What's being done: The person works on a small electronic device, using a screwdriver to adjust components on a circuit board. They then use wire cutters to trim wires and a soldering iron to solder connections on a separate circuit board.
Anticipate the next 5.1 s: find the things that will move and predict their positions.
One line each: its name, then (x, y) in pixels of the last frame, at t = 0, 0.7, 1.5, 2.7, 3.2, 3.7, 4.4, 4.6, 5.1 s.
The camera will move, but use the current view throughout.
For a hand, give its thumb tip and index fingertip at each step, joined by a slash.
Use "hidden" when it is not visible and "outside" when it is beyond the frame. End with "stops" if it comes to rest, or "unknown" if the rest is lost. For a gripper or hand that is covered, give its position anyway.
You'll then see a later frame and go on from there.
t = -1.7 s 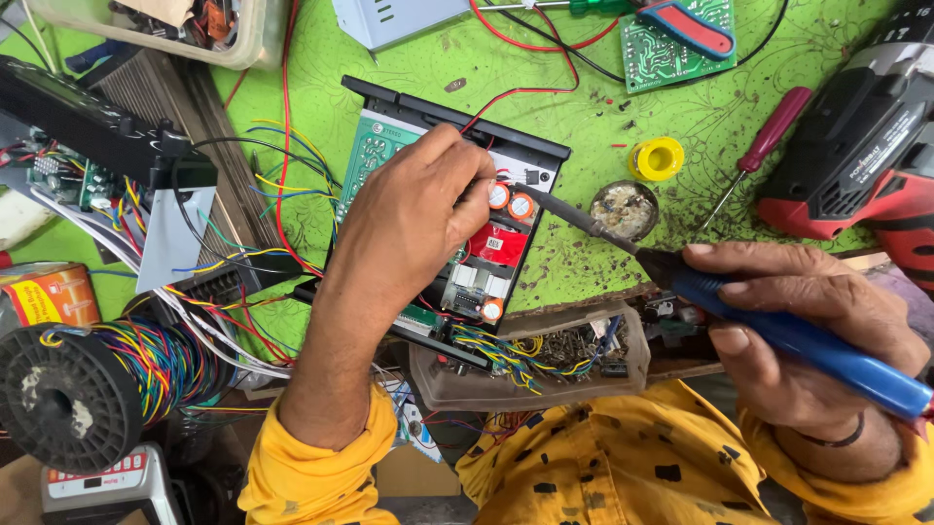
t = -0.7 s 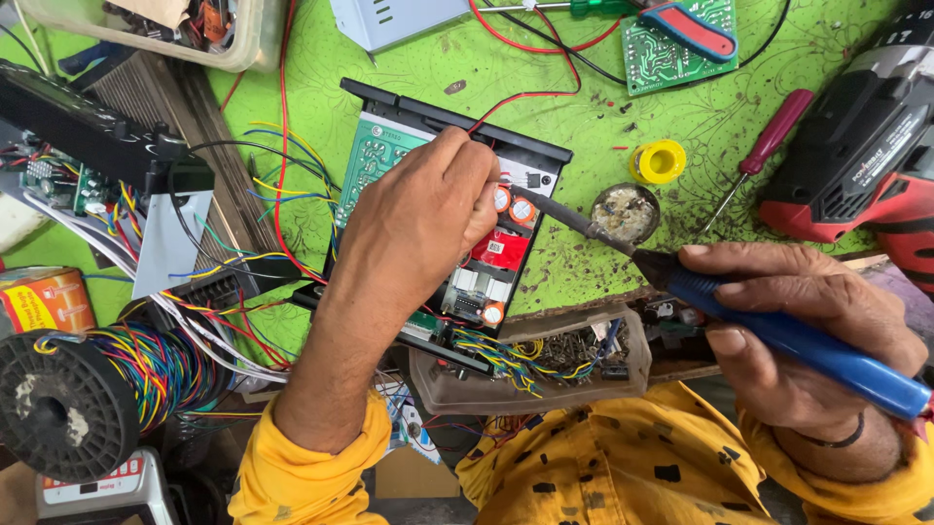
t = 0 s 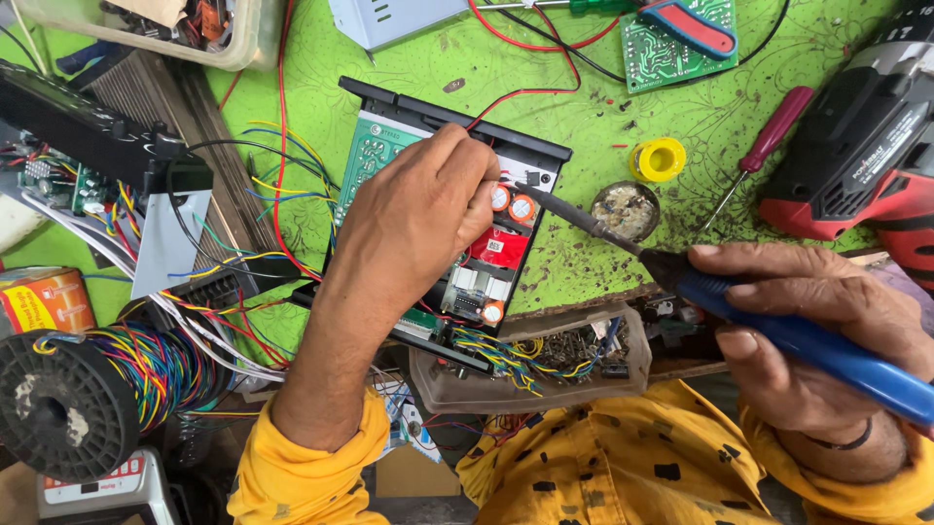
open black stereo unit with green circuit board: (460, 245) (460, 245) (460, 245) (460, 245) (460, 245) (460, 245) (425, 231) (409, 231) (410, 230)
left hand: (496, 191)/(480, 176) (498, 195)/(481, 178) (498, 194)/(482, 176) (405, 239)/(400, 217) (393, 394)/(385, 378) (434, 231)/(420, 223) (498, 179)/(473, 108) (498, 183)/(488, 125) (516, 172)/(491, 154)

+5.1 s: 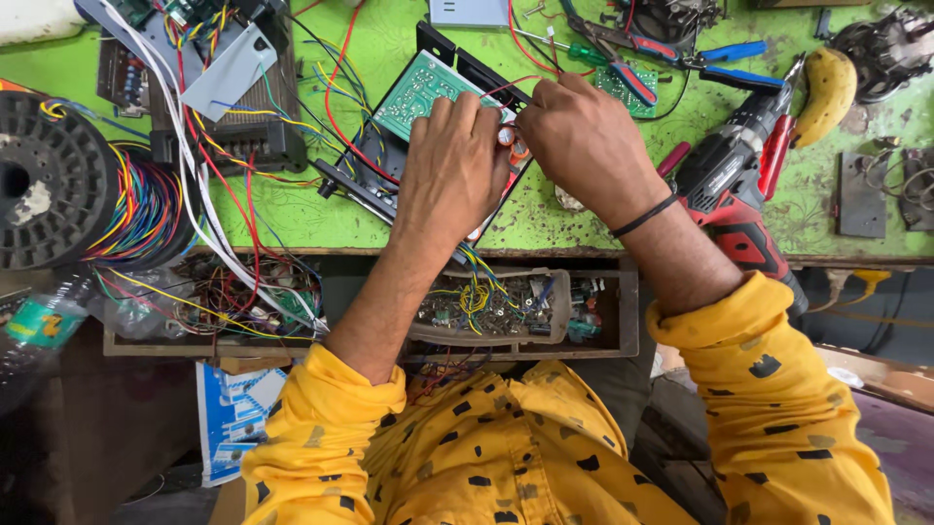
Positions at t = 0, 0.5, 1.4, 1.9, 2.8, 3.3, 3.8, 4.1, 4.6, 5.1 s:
left hand: (504, 151)/(491, 130) (483, 164)/(488, 121) (434, 198)/(425, 191) (429, 186)/(430, 177) (428, 182)/(413, 177) (399, 172)/(401, 169) (408, 166)/(394, 168) (406, 169)/(393, 170) (380, 165)/(381, 168) (415, 183)/(406, 179)
right hand: (535, 132)/(543, 137) (518, 138)/(506, 139) (491, 182)/(487, 166) (474, 166)/(480, 152) (483, 156)/(485, 142) (480, 158)/(485, 148) (479, 156)/(486, 143) (485, 160)/(487, 146) (488, 166)/(476, 157) (487, 174)/(473, 155)

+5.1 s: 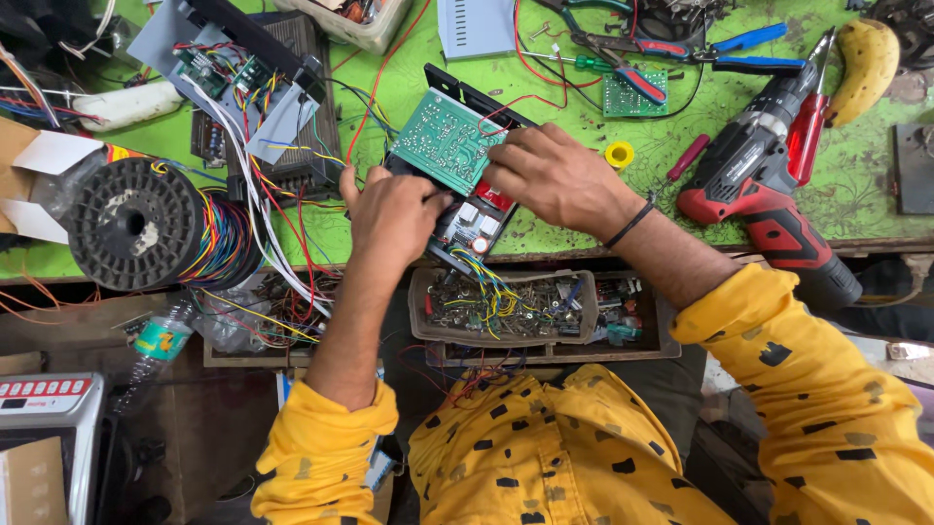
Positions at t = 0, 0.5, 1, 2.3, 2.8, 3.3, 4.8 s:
open black stereo unit with green circuit board: (451, 174) (453, 172) (456, 170) (461, 179) (458, 186) (465, 193) (481, 202)
left hand: (446, 201)/(439, 198) (448, 194)/(441, 185) (459, 186)/(448, 183) (459, 208)/(448, 208) (464, 222)/(450, 222) (484, 230)/(466, 243) (500, 263)/(479, 244)
right hand: (509, 186)/(494, 170) (520, 151)/(508, 146) (517, 129)/(504, 136) (565, 163)/(536, 144) (552, 165)/(540, 157) (558, 181)/(556, 165) (556, 217)/(555, 194)

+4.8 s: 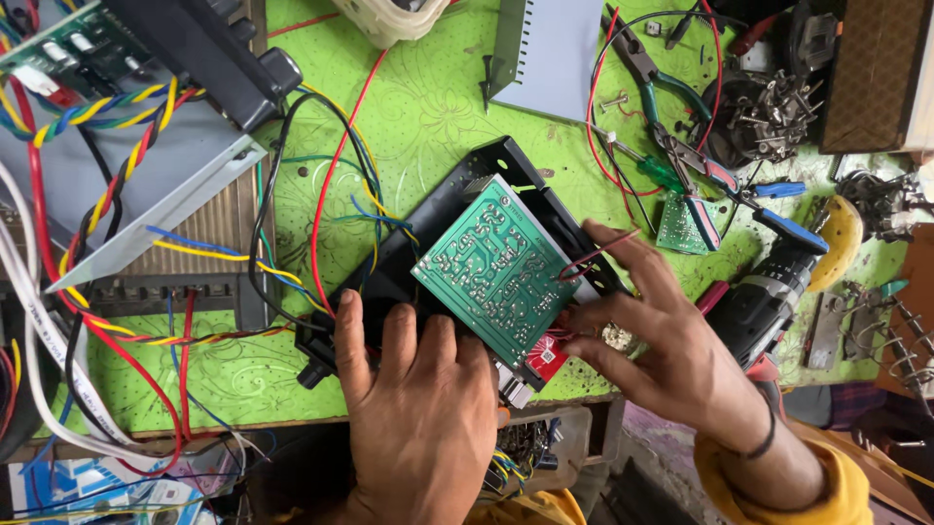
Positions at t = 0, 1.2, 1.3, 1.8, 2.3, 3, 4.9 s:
open black stereo unit with green circuit board: (467, 296) (455, 251) (458, 253) (450, 252) (438, 236) (459, 271) (464, 271)
left hand: (487, 390)/(462, 362) (426, 272)/(419, 278) (421, 265)/(416, 267) (488, 276)/(494, 244) (486, 294)/(491, 252) (449, 314)/(448, 254) (366, 358)/(359, 314)
right hand: (573, 351)/(578, 322) (565, 303)/(555, 278) (582, 297)/(608, 240) (511, 300)/(532, 226) (527, 271)/(517, 233) (470, 301)/(510, 229) (603, 242)/(603, 234)

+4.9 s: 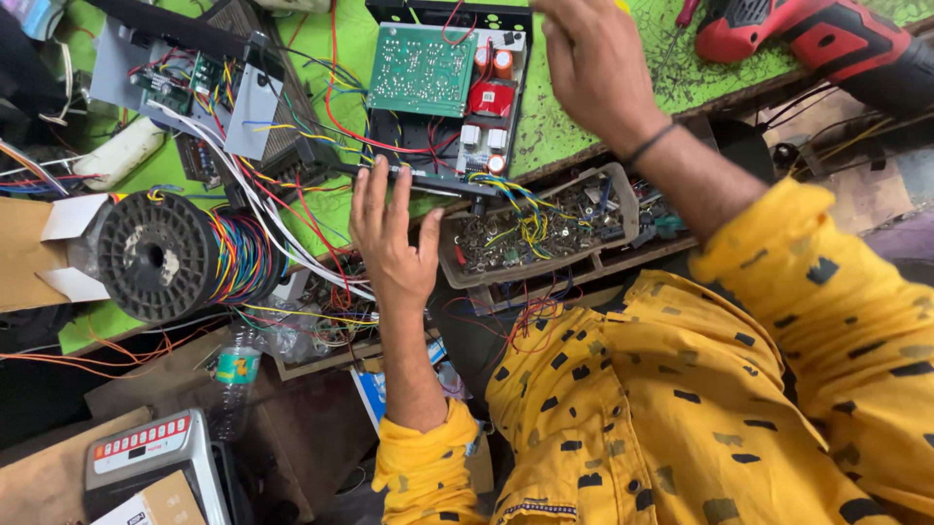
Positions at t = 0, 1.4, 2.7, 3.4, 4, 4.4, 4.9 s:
open black stereo unit with green circuit board: (438, 102) (438, 102) (447, 104) (452, 80) (456, 83) (460, 123) (456, 122)
left hand: (437, 208)/(405, 172) (467, 126)/(486, 77) (384, 185)/(341, 163) (361, 152)/(329, 122) (364, 161)/(338, 133) (388, 225)/(375, 218) (372, 212)/(355, 196)
right hand: (540, 17)/(540, 13) (553, 119)/(553, 45) (511, 199)/(525, 176) (544, 108)/(553, 93) (552, 122)/(567, 109) (546, 215)/(556, 191) (598, 241)/(568, 183)

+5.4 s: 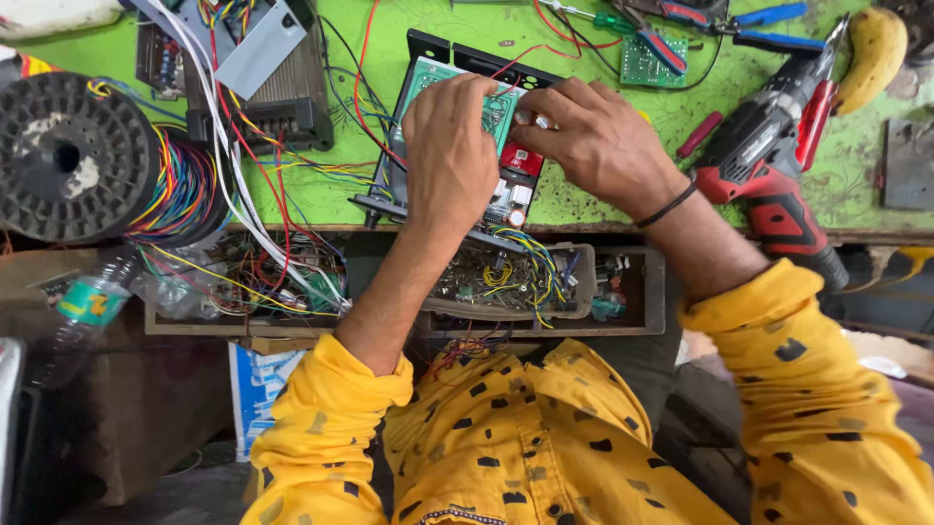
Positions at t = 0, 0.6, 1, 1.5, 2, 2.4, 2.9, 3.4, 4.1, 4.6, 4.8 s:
open black stereo unit with green circuit board: (464, 146) (458, 138) (465, 137) (463, 136) (464, 139) (472, 146) (475, 141) (479, 135) (472, 109) (475, 125) (468, 116)
long red wire: (358, 88) (358, 88) (358, 88) (358, 88) (358, 88) (358, 88) (358, 88) (399, 162) (360, 236) (310, 222) (302, 234)
left hand: (485, 126)/(491, 82) (536, 148)/(531, 126) (544, 135)/(533, 123) (532, 116)/(527, 114) (381, 174)/(361, 158) (410, 225)/(374, 190) (470, 251)/(454, 232) (365, 165)/(361, 166) (260, 327)/(251, 315) (102, 340)/(103, 335) (96, 395)/(97, 409)
right hand: (547, 145)/(524, 132) (565, 138)/(554, 123) (561, 123)/(563, 119) (565, 123)/(559, 109) (548, 219)/(552, 199) (525, 264)/(536, 207) (580, 194)/(580, 153) (436, 247)/(455, 162) (514, 205)/(476, 122) (531, 195)/(490, 136) (510, 203)/(482, 135)

